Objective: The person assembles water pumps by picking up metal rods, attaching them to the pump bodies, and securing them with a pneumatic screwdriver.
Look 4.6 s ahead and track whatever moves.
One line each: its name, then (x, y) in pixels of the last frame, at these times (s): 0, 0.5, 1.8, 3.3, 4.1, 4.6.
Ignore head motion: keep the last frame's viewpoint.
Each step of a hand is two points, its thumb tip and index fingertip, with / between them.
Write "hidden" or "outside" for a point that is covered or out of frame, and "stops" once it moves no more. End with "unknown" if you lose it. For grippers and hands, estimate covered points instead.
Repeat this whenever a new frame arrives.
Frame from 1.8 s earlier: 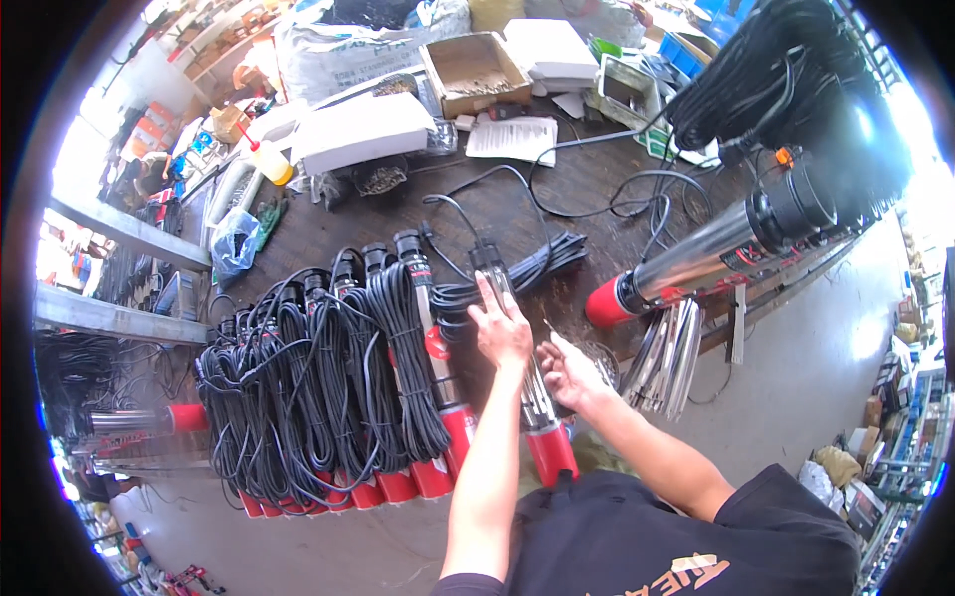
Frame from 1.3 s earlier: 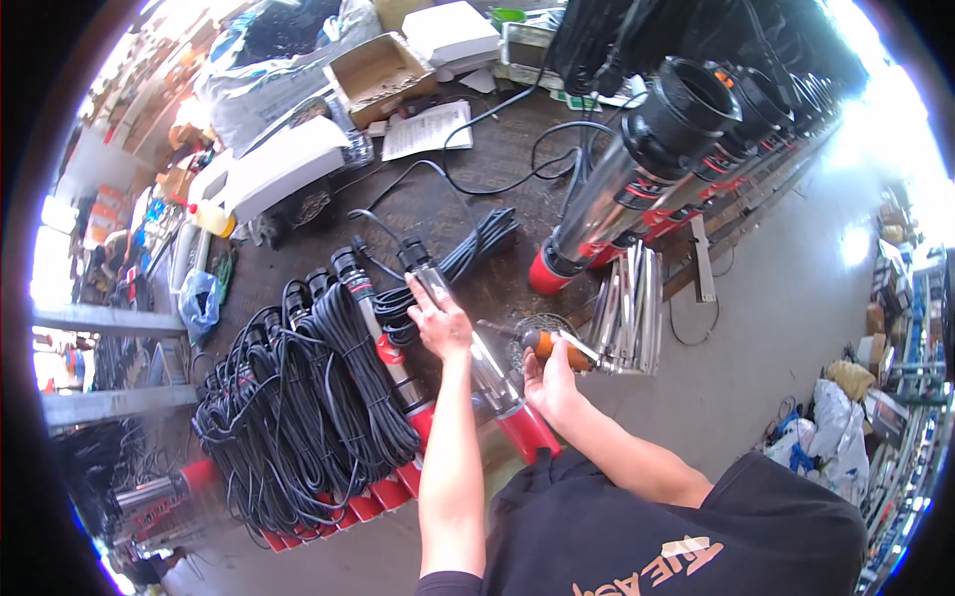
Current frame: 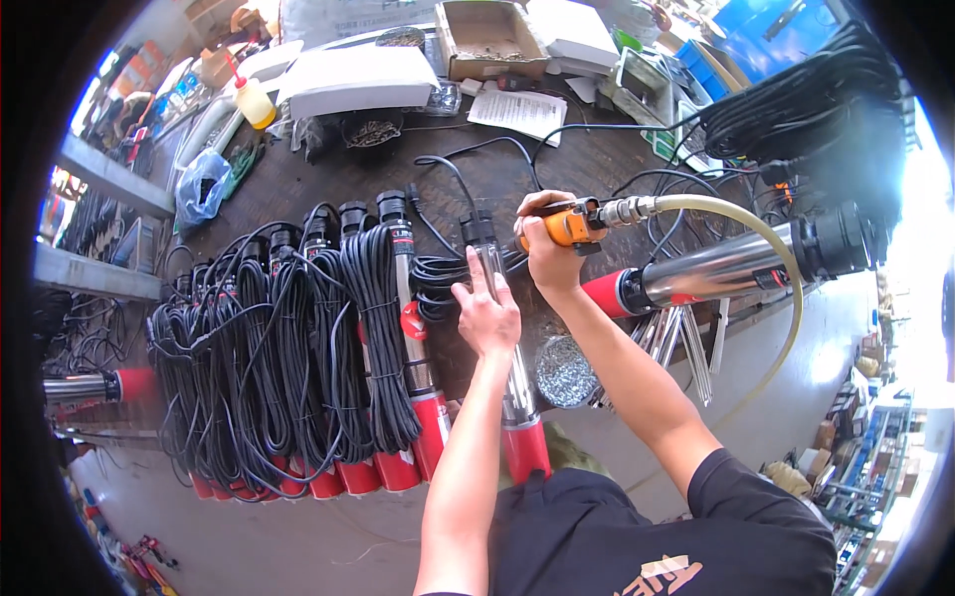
steel pump with red base: (509, 365) (508, 367) (510, 371) (510, 345) stops
orange pneumatic screwdriver: (571, 225) (557, 224) (556, 211) (540, 205) (647, 356) (712, 434)
left hand: (500, 278)/(468, 250) (500, 277)/(470, 248) (500, 278)/(469, 246) (514, 273)/(463, 262) (581, 347)/(577, 340) (583, 353)/(570, 354)
right hand: (524, 215)/(532, 206) (516, 216)/(526, 201) (513, 206)/(516, 204) (501, 209)/(501, 202) (605, 322)/(616, 313) (691, 410)/(702, 401)

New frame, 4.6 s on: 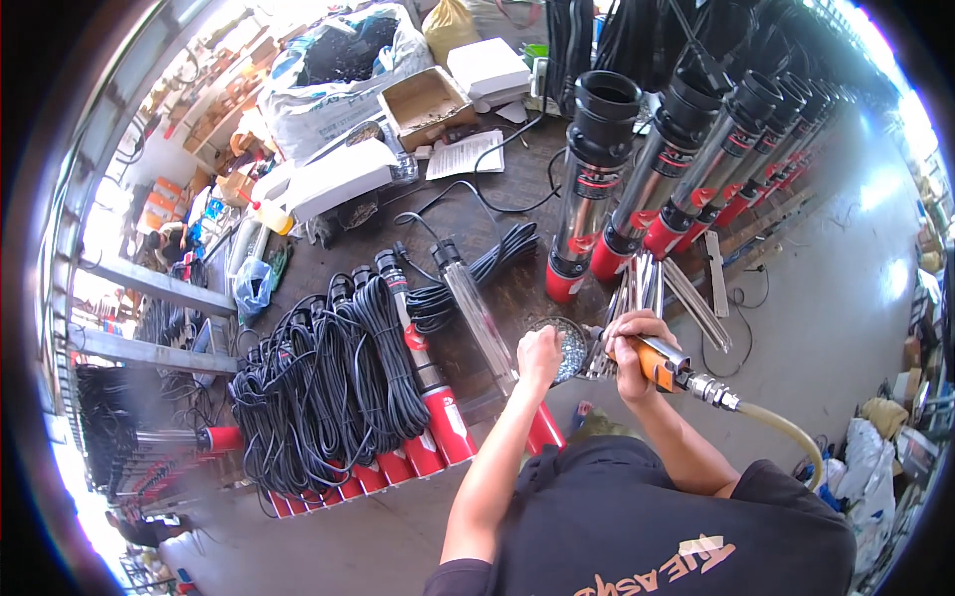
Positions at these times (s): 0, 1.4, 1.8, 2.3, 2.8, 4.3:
orange pneumatic screwdriver: (654, 359) (559, 390) (521, 375) (508, 367) (510, 365) (552, 360)
left hand: (564, 331)/(553, 336) (514, 374)/(526, 380) (515, 374)/(520, 377) (492, 392)/(500, 390) (495, 387)/(510, 393) (504, 376)/(512, 376)
right hand: (621, 340)/(624, 328) (550, 383)/(553, 373) (525, 368)/(526, 360) (515, 362)/(514, 353) (515, 360)/(516, 350) (539, 362)/(541, 350)

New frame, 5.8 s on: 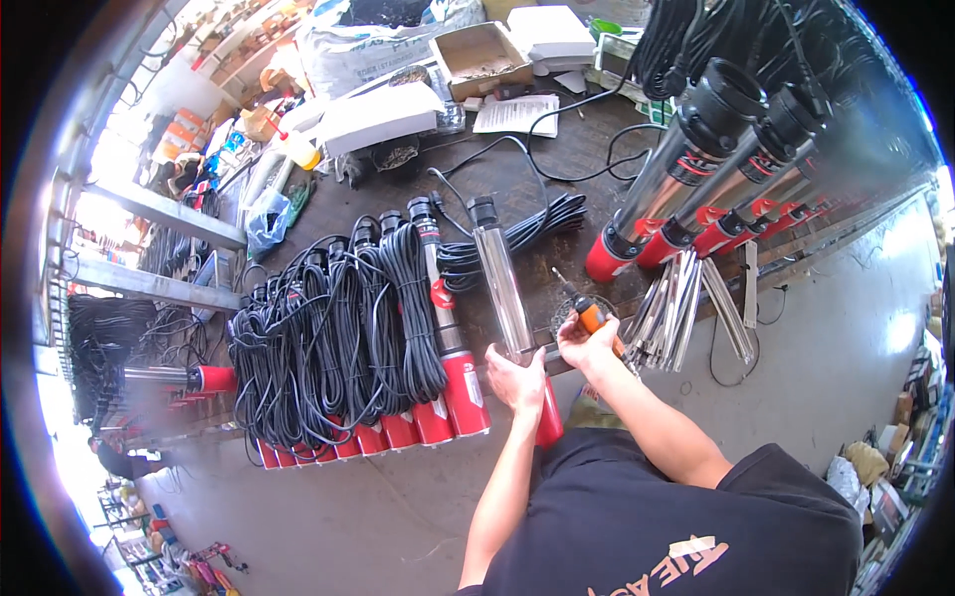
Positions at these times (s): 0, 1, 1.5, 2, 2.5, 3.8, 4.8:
steel pump with red base: (512, 313) (492, 289) (484, 289) (481, 299) (476, 311) (476, 309) (503, 315)
coiled black power cable: (515, 238) (483, 141) (421, 176) (552, 342) (446, 303) (462, 300) (462, 300)
left hand: (540, 351)/(492, 347) (520, 325)/(485, 316) (512, 317)/(495, 297) (489, 287)/(502, 275) (449, 442)/(468, 420) (517, 395)/(455, 376) (632, 366)/(616, 336)
right hand: (609, 312)/(575, 310) (484, 119)/(480, 117) (573, 297)/(467, 185) (598, 377)/(488, 292) (456, 328)/(478, 287) (499, 354)/(502, 342) (712, 345)/(741, 341)

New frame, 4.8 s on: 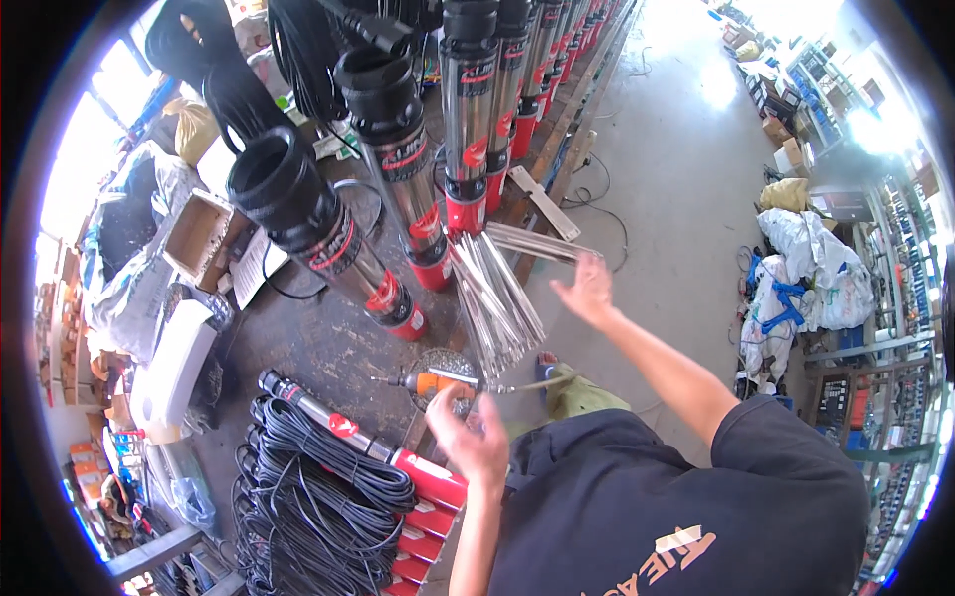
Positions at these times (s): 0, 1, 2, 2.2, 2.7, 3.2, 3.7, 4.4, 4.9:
bundle of shiny metal rods: (495, 298) (478, 303) (582, 179) (591, 140) (565, 113) (569, 117) (570, 109) (564, 119) (575, 99)
stack of flat grey strips: (543, 203) (543, 203) (543, 203) (543, 203) (543, 203) (523, 192) (536, 179) (514, 205) (505, 211)
left hand: (478, 399)/(443, 391) (469, 299)/(449, 312) (584, 187)/(569, 182) (590, 141)/(580, 139) (566, 127)/(549, 128) (543, 211)/(518, 209) (608, 143)/(588, 115) (530, 224)/(499, 230) (519, 228)/(507, 236)
right hand: (544, 289)/(566, 259) (488, 321)/(497, 336) (587, 219)/(578, 217) (596, 167)/(588, 168) (572, 133)/(583, 122) (577, 124)/(586, 127) (578, 115)/(577, 121) (569, 114)/(575, 110) (587, 159)/(591, 155)

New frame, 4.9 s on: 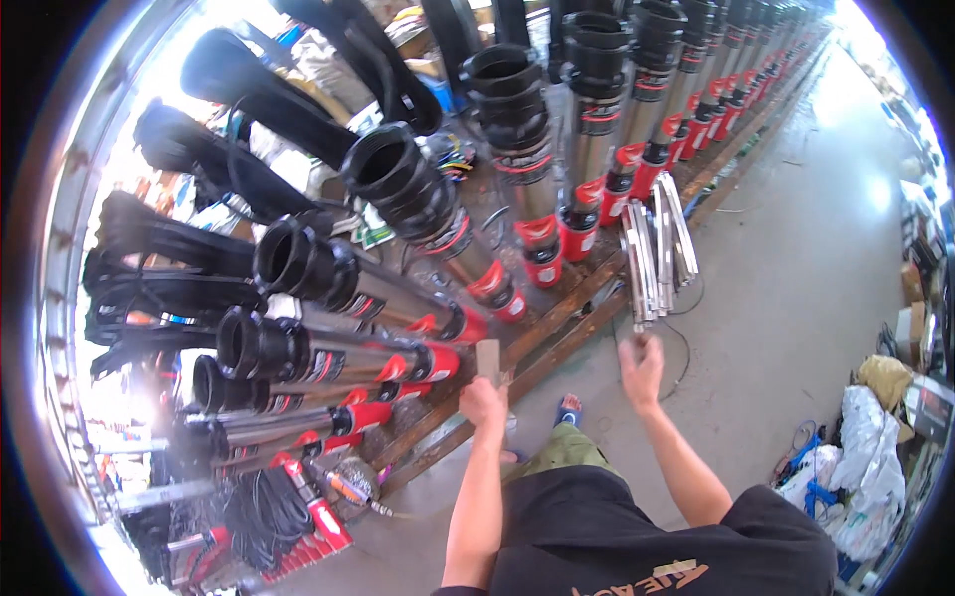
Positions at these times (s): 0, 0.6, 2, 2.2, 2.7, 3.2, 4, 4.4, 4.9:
orange pneumatic screwdriver: (349, 487) (349, 487) (411, 456) (474, 418) (543, 352) (534, 350) stops
stack of flat grey strips: (488, 372) (578, 355) (609, 303) stops
round dish of screws: (351, 481) (351, 481) (417, 460) (477, 421) (539, 358) (527, 353) stops
steel pump with red base: (254, 454) (254, 454) (254, 454) (254, 454) (254, 454) (254, 454) (244, 433) (279, 517) (309, 532)
steel pump with red base: (261, 423) (261, 423) (261, 423) (261, 423) (261, 423) (261, 423) (270, 373) (263, 384) (263, 384)
coiled black power cable: (151, 332) (151, 332) (151, 332) (151, 332) (151, 332) (151, 332) (151, 332) (151, 332) (103, 327)
left hand: (505, 387)/(487, 390) (588, 358)/(585, 351) (419, 452)/(427, 456) (486, 425)/(491, 422) (537, 375)/(528, 352) (183, 521)/(189, 503) (185, 430)/(186, 425) (229, 530)/(216, 525) outside
right hand: (624, 345)/(636, 339) (575, 412)/(578, 407) (435, 477)/(418, 425) (497, 443)/(490, 381) (540, 388)/(578, 333) (432, 426)/(435, 390) (244, 361)/(248, 328) (238, 430)/(222, 418) (147, 348)/(127, 317)

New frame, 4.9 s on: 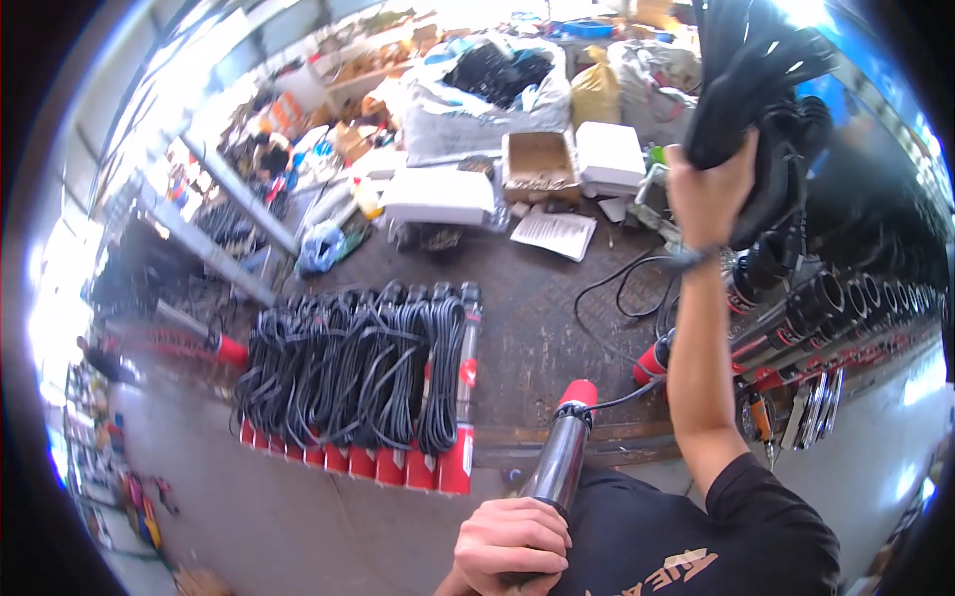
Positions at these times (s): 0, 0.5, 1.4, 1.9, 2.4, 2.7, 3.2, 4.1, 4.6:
steel pump with red base: (557, 469) (544, 466) (521, 438) (483, 437) (526, 446) (590, 479) (697, 483) (611, 507) (595, 543)
coiled black power cable: (739, 89) (547, 319) (572, 330) (586, 344) stops
left hand: (563, 564)/(568, 559) (529, 571)/(537, 559) (416, 525)/(432, 512) (340, 439)/(360, 447) (511, 544)/(507, 501) outside (763, 592)/(768, 574) (635, 421)/(634, 432) (647, 430)/(666, 412)
right hand: (677, 143)/(716, 113) (609, 391)/(620, 400) (579, 351)/(579, 328) (562, 393)/(551, 392) (607, 378)/(572, 381) (603, 405)/(567, 421) (695, 446)/(693, 451) (799, 433)/(802, 439) (627, 437)/(628, 424)

